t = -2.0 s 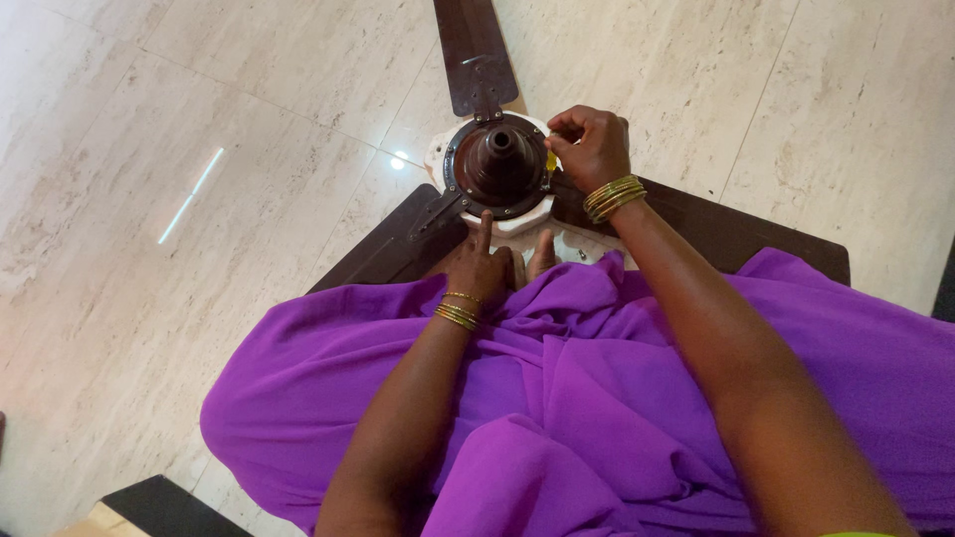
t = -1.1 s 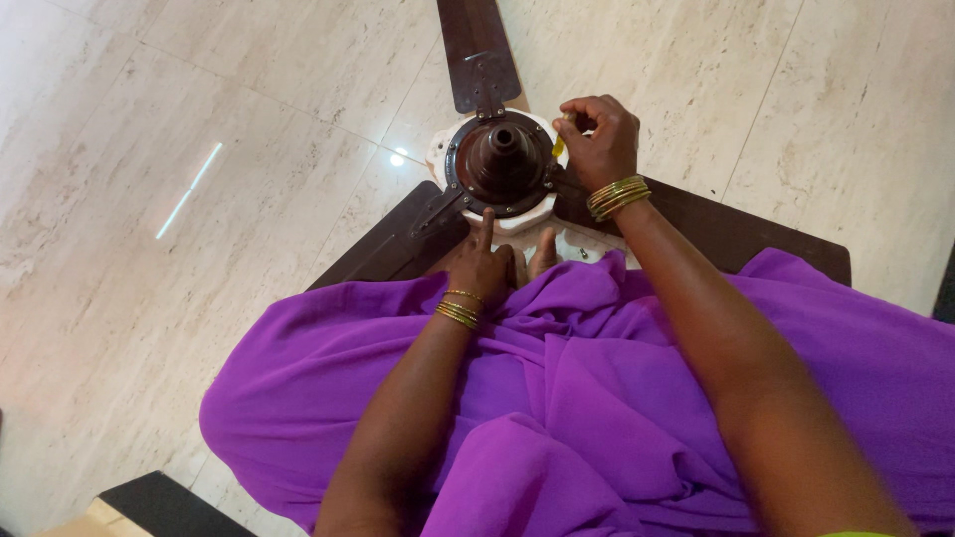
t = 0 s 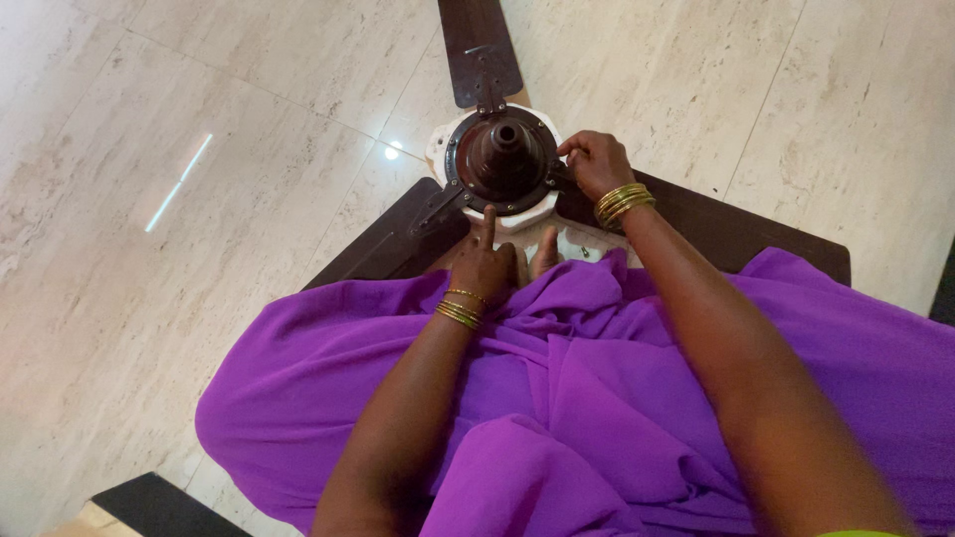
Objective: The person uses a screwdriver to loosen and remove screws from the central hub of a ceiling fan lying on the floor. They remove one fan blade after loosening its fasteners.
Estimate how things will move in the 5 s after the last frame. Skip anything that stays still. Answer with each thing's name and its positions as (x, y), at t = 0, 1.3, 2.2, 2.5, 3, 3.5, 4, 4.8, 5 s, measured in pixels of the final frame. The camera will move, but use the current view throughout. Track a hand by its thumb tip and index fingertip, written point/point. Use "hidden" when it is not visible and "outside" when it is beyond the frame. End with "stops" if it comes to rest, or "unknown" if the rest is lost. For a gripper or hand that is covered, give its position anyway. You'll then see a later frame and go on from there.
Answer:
yellow-handled screwdriver: (569, 160) (627, 222) (638, 215) (641, 212) (634, 226) (628, 231) (669, 208) (667, 210) (672, 195)
dark brown fan blade: (715, 231) (715, 231) (715, 231) (715, 231) (715, 231) (715, 231) (705, 224) (697, 217) (693, 188)
small metal screw: (549, 182) (548, 178) (552, 184) hidden hidden hidden (575, 248) stops
right hand: (572, 151)/(562, 153) (546, 184)/(555, 182) (554, 198)/(558, 196) (565, 231)/(568, 222) (570, 241)/(567, 232) (562, 234)/(562, 229) (566, 213)/(582, 164) (582, 238)/(571, 146) (599, 229)/(565, 140)

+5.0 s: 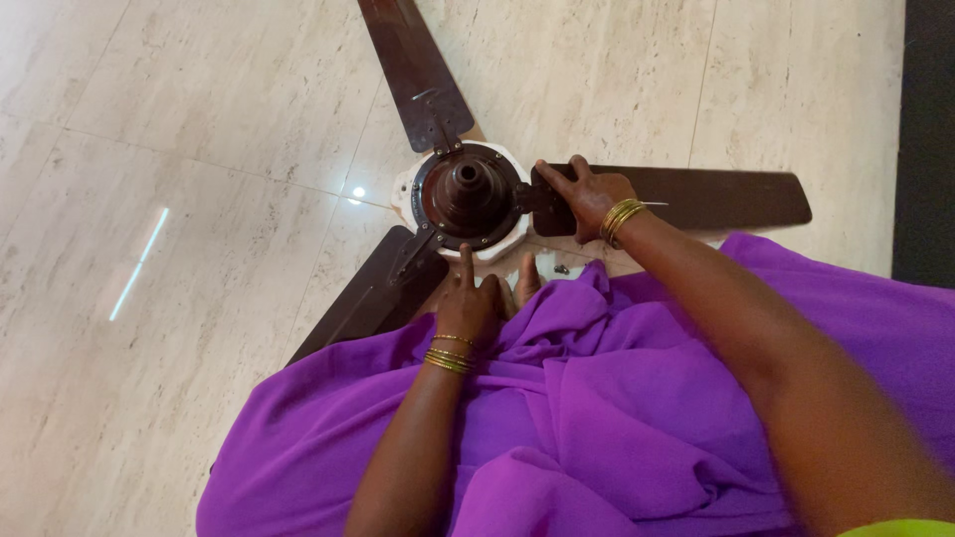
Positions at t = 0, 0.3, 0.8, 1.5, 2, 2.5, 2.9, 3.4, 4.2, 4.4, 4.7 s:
yellow-handled screwdriver: (651, 204) (659, 190) (672, 191) (684, 204) hidden hidden hidden hidden hidden hidden (674, 228)
dark brown fan blade: (670, 198) (653, 157) (662, 152) (668, 161) (666, 171) (662, 163) (655, 145) (656, 144) (661, 135) (660, 136) (649, 130)
right hand: (583, 247)/(537, 164) (604, 233)/(530, 204) (612, 218)/(556, 216) (629, 229)/(576, 226) (630, 238)/(668, 233) (623, 233)/(659, 220) (623, 216)/(653, 200) (584, 229)/(625, 206) (573, 247)/(608, 220) (577, 252)/(606, 219) (596, 250)/(614, 214)

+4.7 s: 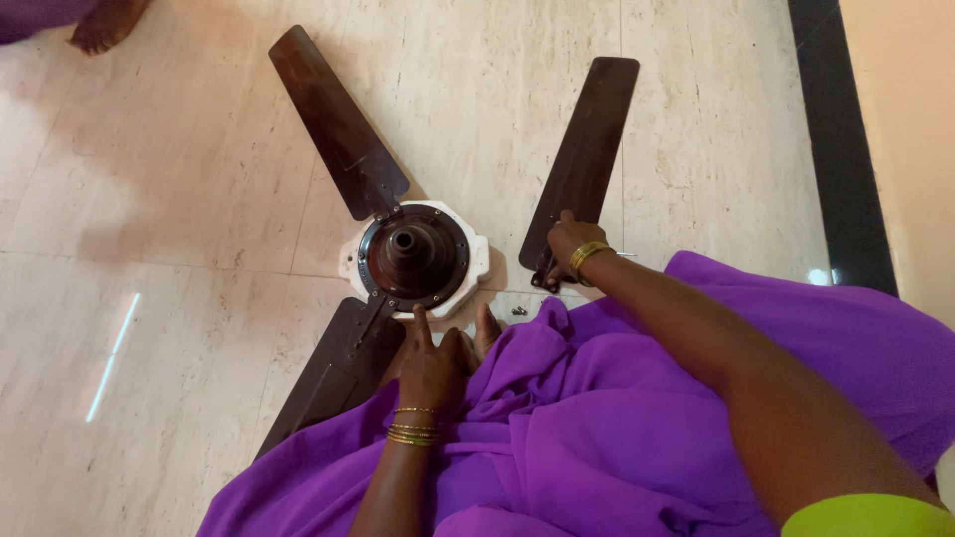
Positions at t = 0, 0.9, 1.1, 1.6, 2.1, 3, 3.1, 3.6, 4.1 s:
yellow-handled screwdriver: (622, 254) (640, 221) (593, 211) (394, 168) (387, 247) (397, 261) stops
left hand: (460, 347)/(457, 331) (466, 338)/(463, 327) (465, 337)/(461, 328) (463, 334)/(459, 326) (467, 324)/(462, 319) (470, 318)/(467, 315) stops
right hand: (553, 286)/(564, 247) (552, 238)/(561, 219) (505, 216)/(508, 193) (400, 184)/(347, 137) (383, 252)/(377, 236) (386, 268)/(394, 253) stops

